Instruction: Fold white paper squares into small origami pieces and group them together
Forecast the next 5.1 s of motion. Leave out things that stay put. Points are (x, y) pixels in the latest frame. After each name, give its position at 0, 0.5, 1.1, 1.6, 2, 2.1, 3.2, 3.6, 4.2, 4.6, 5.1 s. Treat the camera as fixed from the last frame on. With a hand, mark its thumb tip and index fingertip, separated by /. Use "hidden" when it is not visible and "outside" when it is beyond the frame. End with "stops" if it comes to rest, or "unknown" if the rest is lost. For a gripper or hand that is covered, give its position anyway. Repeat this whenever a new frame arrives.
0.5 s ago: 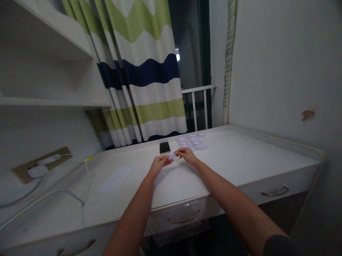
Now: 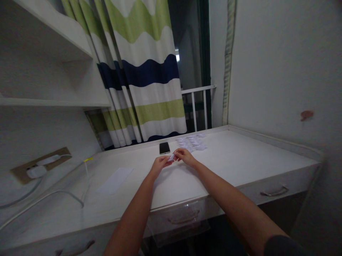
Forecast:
white folded paper origami piece: (172, 157) (172, 161) (171, 159) (169, 159) (168, 158) (168, 158) (172, 163) stops
left hand: (170, 157)/(172, 158) (174, 162)/(171, 159) (171, 160)/(169, 154) (168, 158)/(169, 157) (171, 162)/(169, 155) (171, 163)/(168, 154) (175, 165)/(174, 169) (176, 165)/(175, 169) (176, 167)/(176, 171) (175, 163)/(174, 164) (173, 160)/(171, 161)
right hand: (174, 153)/(174, 155) (172, 161)/(171, 156) (172, 160)/(170, 156) (172, 159)/(170, 158) (171, 160)/(171, 158) (171, 160)/(171, 157) (172, 161)/(172, 162) stops

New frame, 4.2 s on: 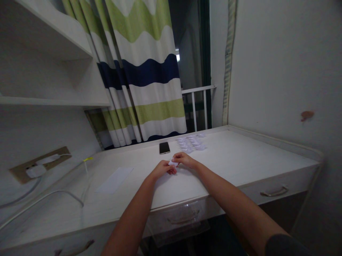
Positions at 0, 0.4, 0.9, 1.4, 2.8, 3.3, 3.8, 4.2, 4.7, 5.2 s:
white folded paper origami piece: (173, 163) (172, 162) (172, 164) (171, 162) (167, 154) stops
left hand: (176, 167)/(176, 171) (175, 163)/(174, 164) (173, 160)/(171, 161) (171, 158)/(169, 158) (160, 151)/(160, 151) (165, 152)/(165, 152) (163, 151)/(163, 151) stops
right hand: (171, 161)/(173, 163) (172, 158)/(172, 159) (171, 160)/(172, 161) (171, 158)/(172, 159) (174, 151)/(176, 152) (170, 159)/(170, 156) stops

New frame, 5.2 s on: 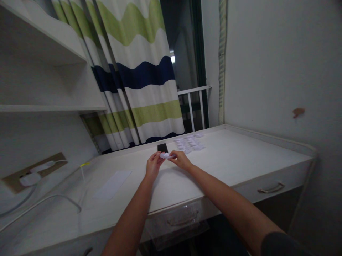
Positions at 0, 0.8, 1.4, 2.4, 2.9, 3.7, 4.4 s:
left hand: (159, 153)/(160, 153) (167, 158)/(166, 154) (167, 158)/(166, 154) (165, 156)/(165, 157) stops

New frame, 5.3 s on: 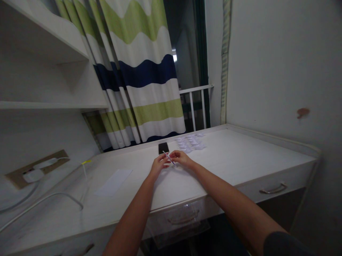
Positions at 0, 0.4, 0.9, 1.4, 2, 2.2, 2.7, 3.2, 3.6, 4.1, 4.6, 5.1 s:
left hand: (170, 158)/(169, 154) (170, 158)/(171, 154) (170, 158)/(171, 154) (169, 158)/(170, 154) (169, 158)/(168, 155) (168, 157)/(168, 155) (170, 161)/(170, 155) stops

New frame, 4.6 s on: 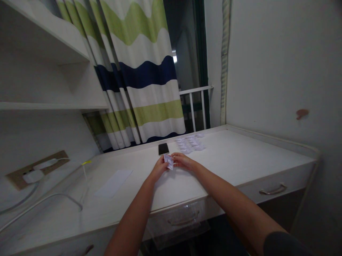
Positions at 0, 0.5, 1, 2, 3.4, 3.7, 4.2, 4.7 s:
white folded paper origami piece: (169, 161) (169, 160) (168, 160) (168, 160) (168, 156) (168, 156) (170, 155) (175, 145)
left hand: (169, 165)/(170, 157) (170, 164)/(169, 156) (169, 162)/(168, 156) (168, 161)/(168, 156) (163, 155)/(163, 157) (163, 156)/(164, 158) (163, 156)/(164, 158) (162, 153)/(163, 155)
right hand: (171, 160)/(171, 158) (172, 158)/(172, 157) (172, 159)/(172, 158) (171, 159)/(172, 158) (175, 152)/(176, 153) (175, 153)/(177, 154) (176, 152)/(178, 153) (182, 141)/(183, 143)

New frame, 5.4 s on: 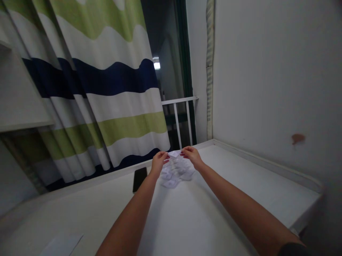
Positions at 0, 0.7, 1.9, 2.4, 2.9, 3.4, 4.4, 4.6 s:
white folded paper origami piece: (174, 154) (189, 151) (191, 156) stops
left hand: (169, 152)/(167, 154) (184, 150)/(184, 150) (186, 157)/(187, 157) (186, 157)/(187, 157) (186, 156)/(187, 156) (183, 152)/(183, 153) (138, 202)/(141, 201) (137, 207)/(139, 207)
right hand: (182, 150)/(183, 151) (195, 148)/(196, 149) (196, 154)/(196, 154) (196, 154)/(196, 155) (196, 154)/(195, 154) (197, 150)/(197, 151) (156, 191)/(156, 193) (153, 200)/(153, 204)

